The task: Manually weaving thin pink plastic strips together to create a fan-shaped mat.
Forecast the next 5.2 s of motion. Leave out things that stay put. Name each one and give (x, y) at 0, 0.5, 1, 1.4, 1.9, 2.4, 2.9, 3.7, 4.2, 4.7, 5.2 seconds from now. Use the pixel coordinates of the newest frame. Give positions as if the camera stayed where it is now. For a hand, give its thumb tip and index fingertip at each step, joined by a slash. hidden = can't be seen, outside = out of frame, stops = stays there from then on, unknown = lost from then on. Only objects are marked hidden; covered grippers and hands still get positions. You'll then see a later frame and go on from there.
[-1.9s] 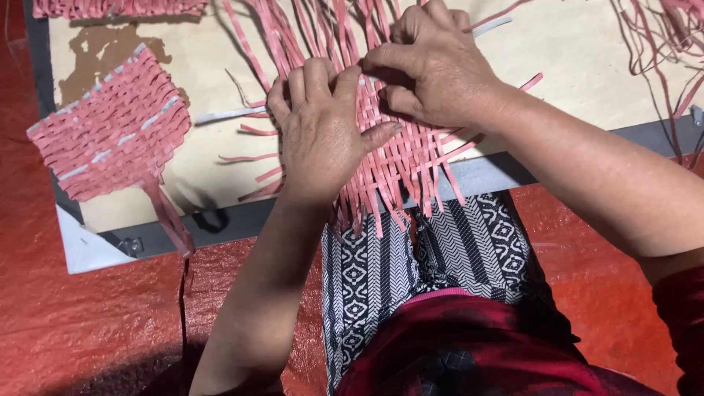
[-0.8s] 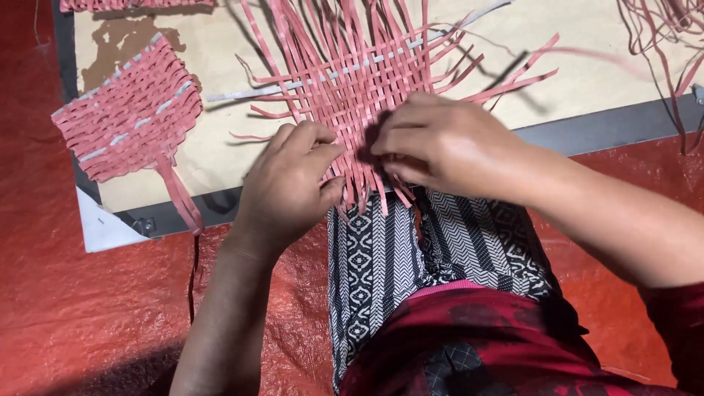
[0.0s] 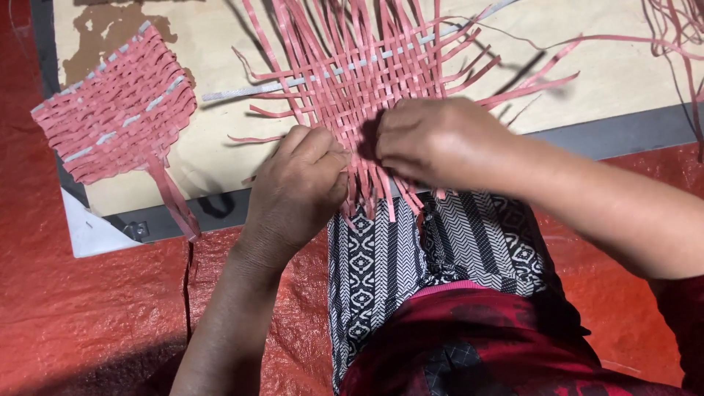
partly woven pink mat with loose ends: (368, 110) (381, 106) (381, 101) (380, 101) (382, 111) (370, 109) (376, 106) (386, 114) (386, 111) (380, 111) (374, 121)
left hand: (344, 165)/(334, 175) (409, 166)/(402, 136) (402, 160)/(393, 139) (404, 157)/(393, 147) (341, 177)/(360, 137) (358, 171)/(347, 153) (332, 162)/(331, 117) (330, 185)/(324, 136) (327, 178)/(322, 138) (332, 177)/(308, 138) (338, 179)/(311, 134)
right hand: (380, 162)/(369, 159) (442, 156)/(432, 134) (424, 149)/(438, 136) (433, 138)/(438, 138) (462, 120)/(463, 107) (391, 146)/(399, 145) (401, 233)/(376, 132) (397, 219)/(348, 223) (404, 217)/(356, 219) (422, 286)/(348, 238) (381, 176)/(336, 83)

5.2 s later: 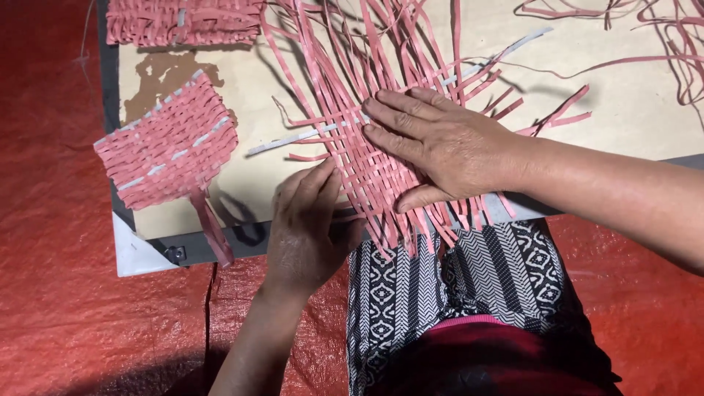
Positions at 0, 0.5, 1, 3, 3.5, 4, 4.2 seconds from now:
partly woven pink mat with loose ends: (398, 163) (398, 162) (399, 161) (407, 148) stops
long thin pink plastic strip: hidden hidden hidden outside outside outside (532, 306)
left hand: (362, 216)/(339, 174) (364, 210)/(339, 167) (344, 182)/(308, 128) unknown
right hand: (404, 213)/(364, 128) (399, 213)/(363, 125) (400, 213)/(366, 127) outside outside outside (553, 321)/(556, 318)

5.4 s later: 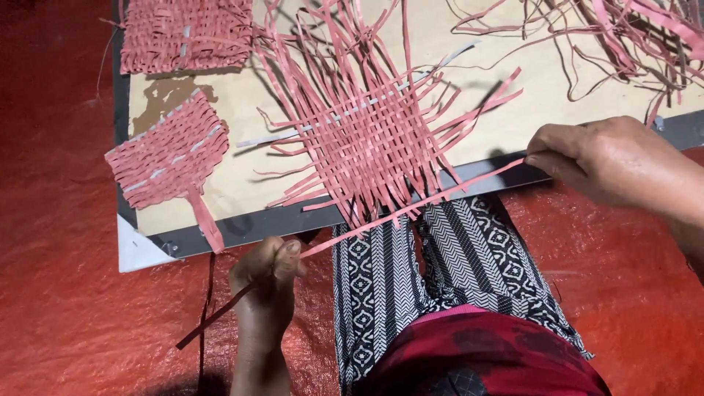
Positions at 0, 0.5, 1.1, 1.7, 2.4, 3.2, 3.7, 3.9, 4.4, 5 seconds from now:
long thin pink plastic strip: (380, 221) (404, 207) (427, 202) (256, 57) (281, 51) (290, 57) (284, 64) stops
left hand: (293, 245)/(299, 273) (287, 250)/(286, 273) (237, 287)/(243, 306) (260, 165)/(262, 156) (268, 143)/(256, 152) (271, 129)/(269, 130) (272, 125)/(268, 136) (270, 122)/(270, 131) (267, 117)/(268, 122) (281, 120)/(277, 116)
right hand: (535, 165)/(542, 158) (567, 139)/(571, 133) (601, 121)/(599, 121) (327, 113)/(319, 101) (275, 56)/(274, 69) (283, 77)/(279, 75) (278, 73)/(279, 75) (279, 83)/(277, 86) (284, 94)/(283, 82) (286, 88)/(282, 75)

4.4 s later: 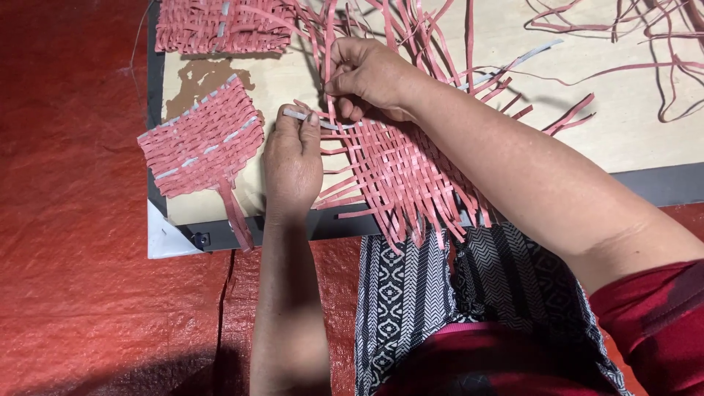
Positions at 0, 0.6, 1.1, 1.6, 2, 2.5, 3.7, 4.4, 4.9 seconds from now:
long thin pink plastic strip: (329, 57) (333, 58) (326, 67) (324, 76) (322, 78) (321, 78) (325, 86) (325, 105) (334, 114)
left hand: (308, 116)/(308, 120) (324, 121)/(319, 116) (326, 137)/(319, 130) (326, 157)/(319, 165) (323, 154)/(320, 155) (325, 151)/(323, 149) (338, 170)/(325, 149) (322, 204)/(309, 211) (336, 197)/(314, 188)
right hand: (327, 89)/(327, 77) (330, 82)/(327, 69) (322, 100)/(323, 89) (321, 107)/(324, 96) (321, 115)/(319, 103) (324, 118)/(319, 110) (321, 104)/(321, 103) (319, 101)/(326, 101) (332, 99)/(331, 101)

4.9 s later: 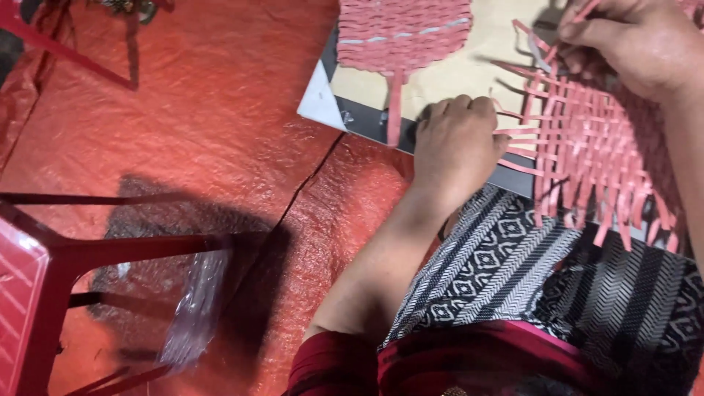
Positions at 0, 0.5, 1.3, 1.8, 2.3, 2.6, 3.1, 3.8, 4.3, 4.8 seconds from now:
partly woven pink mat with loose ends: (600, 143) (605, 140) (608, 140) (612, 138) (609, 136) (616, 133) (606, 135) stops
long thin pink plastic strip: (552, 53) (562, 33) (562, 29) (561, 28) (557, 34) (558, 35) (555, 41) stops
left hand: (507, 138)/(487, 119) (489, 131)/(489, 128) (509, 126)/(515, 116) (511, 129)/(525, 120) (506, 130)/(521, 127) (506, 135)/(501, 136) (496, 151)/(463, 135) (491, 158)/(470, 145) (488, 159)/(478, 139) (483, 154)/(477, 150)
right hand: (562, 33)/(563, 35) (567, 32)/(556, 32) (547, 47)/(546, 32) (548, 49)/(553, 37) (557, 27)/(571, 38) (558, 27)/(575, 38) (561, 28)/(573, 38) (559, 31)/(569, 39) (561, 30)/(570, 39) (560, 28)/(575, 40)

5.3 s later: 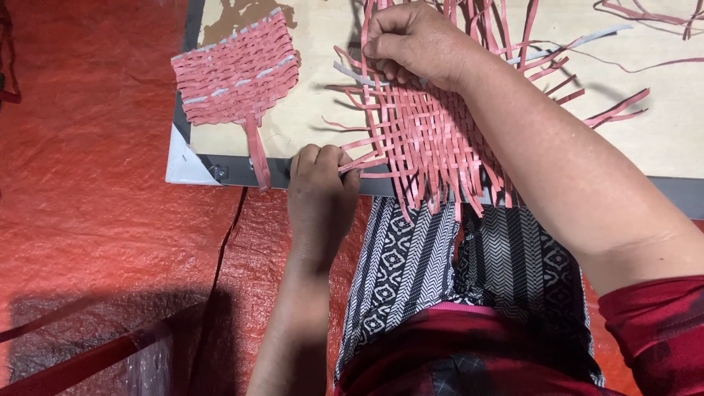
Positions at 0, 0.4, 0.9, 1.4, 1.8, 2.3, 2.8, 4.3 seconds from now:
left hand: (353, 169)/(344, 167) (349, 169)/(339, 150) (357, 173)/(331, 149) (364, 173)/(348, 152) (367, 174)/(380, 160) (370, 169)/(379, 155) (369, 166)/(377, 164) (366, 169)/(372, 164)
right hand: (366, 49)/(377, 58) (368, 51)/(377, 56) (369, 49)/(379, 52) (370, 47)/(381, 50) (373, 47)/(381, 48) (369, 52)/(386, 55) (368, 56)/(381, 61) (392, 61)/(373, 52)

